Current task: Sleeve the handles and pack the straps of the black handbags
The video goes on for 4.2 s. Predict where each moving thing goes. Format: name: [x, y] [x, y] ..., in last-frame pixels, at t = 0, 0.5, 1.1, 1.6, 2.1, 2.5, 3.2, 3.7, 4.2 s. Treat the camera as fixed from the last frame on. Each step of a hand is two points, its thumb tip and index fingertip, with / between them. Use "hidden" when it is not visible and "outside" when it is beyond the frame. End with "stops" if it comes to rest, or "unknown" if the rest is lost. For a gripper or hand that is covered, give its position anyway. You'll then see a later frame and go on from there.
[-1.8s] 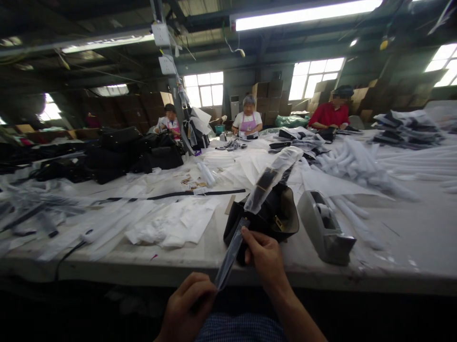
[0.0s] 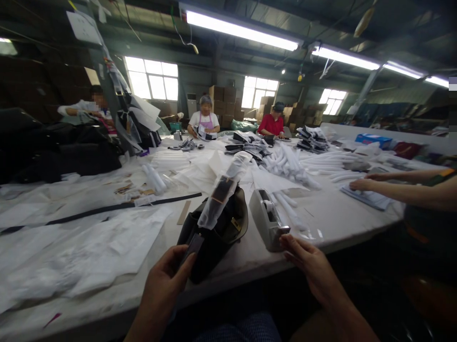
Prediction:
black handbag: [215, 228] [212, 232] [211, 233] [215, 231] [215, 227] [213, 229] [212, 227] [208, 239] [204, 242]
translucent plastic strap sleeve: [193, 247] [194, 251] [190, 256] [194, 262] [195, 262] [197, 266] [196, 264] [195, 272] hidden
piece of clear tape: [283, 231] [226, 266] [194, 254] [196, 257] hidden hidden hidden hidden hidden
left hand: [199, 253]/[194, 251] [197, 256]/[194, 252] [192, 262]/[194, 258] [192, 256]/[194, 274] [196, 260]/[194, 283] [195, 263]/[196, 285] [192, 264]/[196, 284] [199, 262]/[206, 279] [166, 251]/[165, 229]
right hand: [287, 235]/[281, 235] [223, 267]/[220, 281] [195, 250]/[198, 267] [199, 258]/[197, 265] [201, 257]/[194, 270] [196, 263]/[198, 285] [204, 267]/[186, 276] [238, 104]/[220, 135] [192, 72]/[215, 109]

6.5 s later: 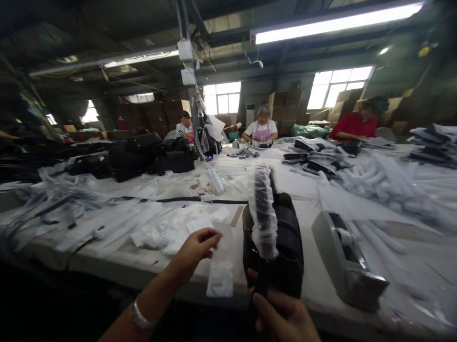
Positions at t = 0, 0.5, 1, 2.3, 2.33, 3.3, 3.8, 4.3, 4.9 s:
black handbag: [274, 249] [272, 251] [272, 254] [273, 249] [273, 247] [265, 244] [264, 244] [265, 244] [270, 251]
translucent plastic strap sleeve: [221, 260] [240, 282] [224, 301] [251, 304] [251, 302] [258, 268] [251, 283] [249, 294] [256, 274]
left hand: [222, 237]/[222, 239] [248, 270]/[252, 274] [232, 309]/[223, 308] [264, 268]/[265, 271] [265, 266]/[266, 268] [251, 284]/[262, 277] [247, 329]/[262, 314] [248, 311]/[254, 326] [259, 280]/[256, 282]
right hand: [252, 295]/[245, 303] [248, 296]/[254, 324] [262, 283]/[255, 278] [269, 280]/[265, 297] [268, 278]/[265, 294] [262, 258]/[262, 286] [258, 263]/[261, 295] [259, 261]/[263, 296] [284, 274]/[282, 292]

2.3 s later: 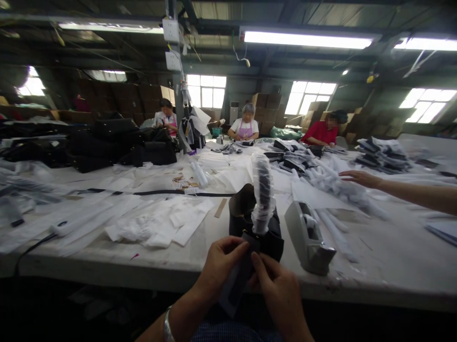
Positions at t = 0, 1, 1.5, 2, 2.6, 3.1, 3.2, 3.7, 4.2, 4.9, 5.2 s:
translucent plastic strap sleeve: [237, 276] [243, 248] [237, 261] [235, 270] [241, 253] [242, 250] [241, 250] [241, 251] [241, 254] [239, 259] [241, 260]
piece of clear tape: hidden hidden hidden hidden hidden hidden [320, 231] [326, 254] [262, 266] [242, 258] hidden
left hand: [250, 245]/[250, 248] [237, 261]/[246, 255] [233, 299]/[246, 284] [234, 283]/[238, 296] [244, 257]/[241, 261] [245, 256]/[241, 256] [244, 256]/[240, 256] [244, 256]/[240, 258] [245, 260]/[243, 256] [237, 259]/[238, 273] [241, 263]/[240, 282]
right hand: [252, 255]/[248, 269] [247, 239]/[246, 263] [243, 243]/[245, 270] [245, 242]/[247, 270] [265, 250]/[263, 266] [333, 233]/[321, 240] [335, 231]/[321, 237] [330, 259]/[328, 259] [261, 265]/[258, 273] [246, 261]/[241, 263] [245, 261]/[240, 259]

